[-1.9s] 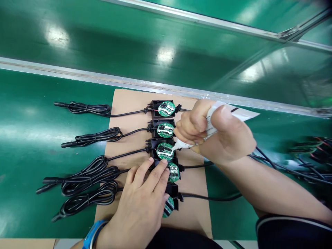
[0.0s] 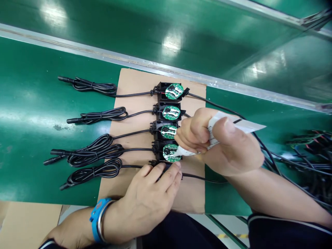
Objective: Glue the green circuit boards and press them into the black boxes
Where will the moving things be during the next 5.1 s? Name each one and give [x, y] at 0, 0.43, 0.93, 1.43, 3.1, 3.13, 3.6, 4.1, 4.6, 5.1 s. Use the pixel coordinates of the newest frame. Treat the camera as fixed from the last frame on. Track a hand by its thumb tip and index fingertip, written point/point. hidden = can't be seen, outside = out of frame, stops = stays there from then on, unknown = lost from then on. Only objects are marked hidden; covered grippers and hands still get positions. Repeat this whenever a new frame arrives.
white glue tube: [217, 133] [226, 132] [208, 126] [271, 200] [232, 200] [232, 200] [241, 227] [229, 246] [305, 84] [280, 108]
black box with green circuit board and cables: hidden hidden hidden [166, 178] [166, 178] [166, 178] [166, 178] [172, 185] [182, 197] [164, 177]
left hand: [168, 185]/[181, 172] [166, 185]/[180, 172] [169, 185]/[180, 173] [166, 212]/[177, 205] [156, 204]/[167, 202] [156, 204]/[167, 202] [154, 202]/[167, 200] outside/[231, 232] [173, 188]/[174, 174] [140, 169]/[143, 165]
right hand: [229, 117]/[209, 148] [243, 112]/[220, 143] [211, 113]/[201, 140] unknown

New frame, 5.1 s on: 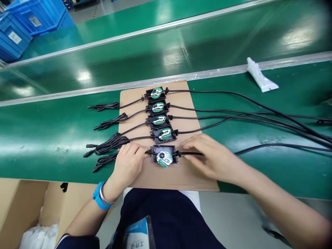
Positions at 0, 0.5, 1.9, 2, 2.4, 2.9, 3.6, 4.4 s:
left hand: [145, 154]/[147, 151] [145, 159]/[149, 158] [147, 153]/[151, 156] [145, 154]/[150, 157] [144, 156]/[147, 158] [154, 167]/[161, 152] [157, 165]/[165, 160] [160, 165]/[169, 152]
right hand: [191, 148]/[188, 146] [205, 173]/[184, 166] [175, 157]/[162, 150] [175, 157]/[162, 151] [174, 157]/[161, 151] [174, 159]/[161, 150] [182, 163]/[193, 172] [182, 155]/[182, 159]

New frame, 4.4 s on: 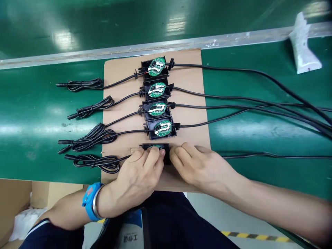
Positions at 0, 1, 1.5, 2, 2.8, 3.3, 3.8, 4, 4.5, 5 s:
black box with green circuit board and cables: [157, 152] [159, 166] stops
black box with green circuit board and cables: [161, 128] [161, 128] [163, 132] [159, 131] [157, 135] [157, 135] [160, 136] stops
left hand: [152, 167]/[163, 150] [149, 169]/[161, 152] [138, 141]/[144, 136] [138, 138]/[142, 135] [135, 141]/[139, 143] [140, 152]/[149, 134] [152, 147]/[157, 145] [152, 148]/[156, 146] [155, 148]/[164, 138] [153, 148]/[167, 134]
right hand: [178, 155]/[177, 158] [183, 149]/[176, 147] [205, 136]/[180, 134] unknown

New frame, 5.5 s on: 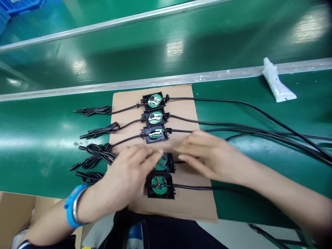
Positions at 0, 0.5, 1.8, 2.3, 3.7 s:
left hand: [143, 160]/[159, 147] [135, 141]/[140, 142] [140, 137]/[142, 139] [139, 140]/[142, 138] [151, 145]/[162, 138]
right hand: [180, 150]/[173, 148] [189, 141]/[171, 135] [165, 145]/[159, 140] [163, 144]/[159, 141] [171, 137]/[173, 142]

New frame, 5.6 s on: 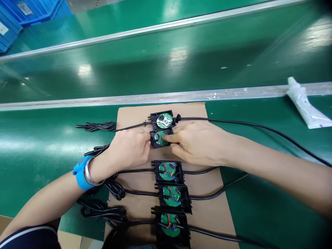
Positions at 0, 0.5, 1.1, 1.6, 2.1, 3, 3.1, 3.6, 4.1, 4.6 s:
black box with green circuit board and cables: [161, 138] [164, 147] [163, 148] [166, 147] [166, 147] [166, 144] [165, 145] [164, 150] stops
left hand: [146, 142]/[146, 144] [146, 147]/[148, 149] [146, 149]/[149, 147] [162, 157]/[166, 155] [162, 156]/[169, 153] [160, 157]/[173, 148] [158, 158]/[173, 148] [140, 122]/[140, 123] [147, 115]/[142, 119] [147, 115]/[143, 117]

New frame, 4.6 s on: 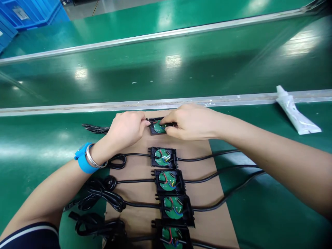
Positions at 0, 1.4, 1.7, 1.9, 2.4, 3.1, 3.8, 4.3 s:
black box with green circuit board and cables: [158, 127] [160, 137] [160, 138] [165, 137] [164, 137] [165, 137] [166, 137] [165, 144]
left hand: [145, 122]/[142, 124] [145, 138]/[146, 137] [147, 139]/[147, 137] [161, 146]/[161, 144] [158, 146]/[159, 146] [156, 144]/[168, 140] [158, 147]/[170, 141] outside/[120, 190]
right hand: [168, 127]/[165, 128] [170, 140]/[165, 139] [171, 142]/[164, 139] [182, 144]/[170, 136] [179, 134]/[177, 137] [176, 135]/[175, 137] [180, 138]/[175, 145] outside/[207, 201]

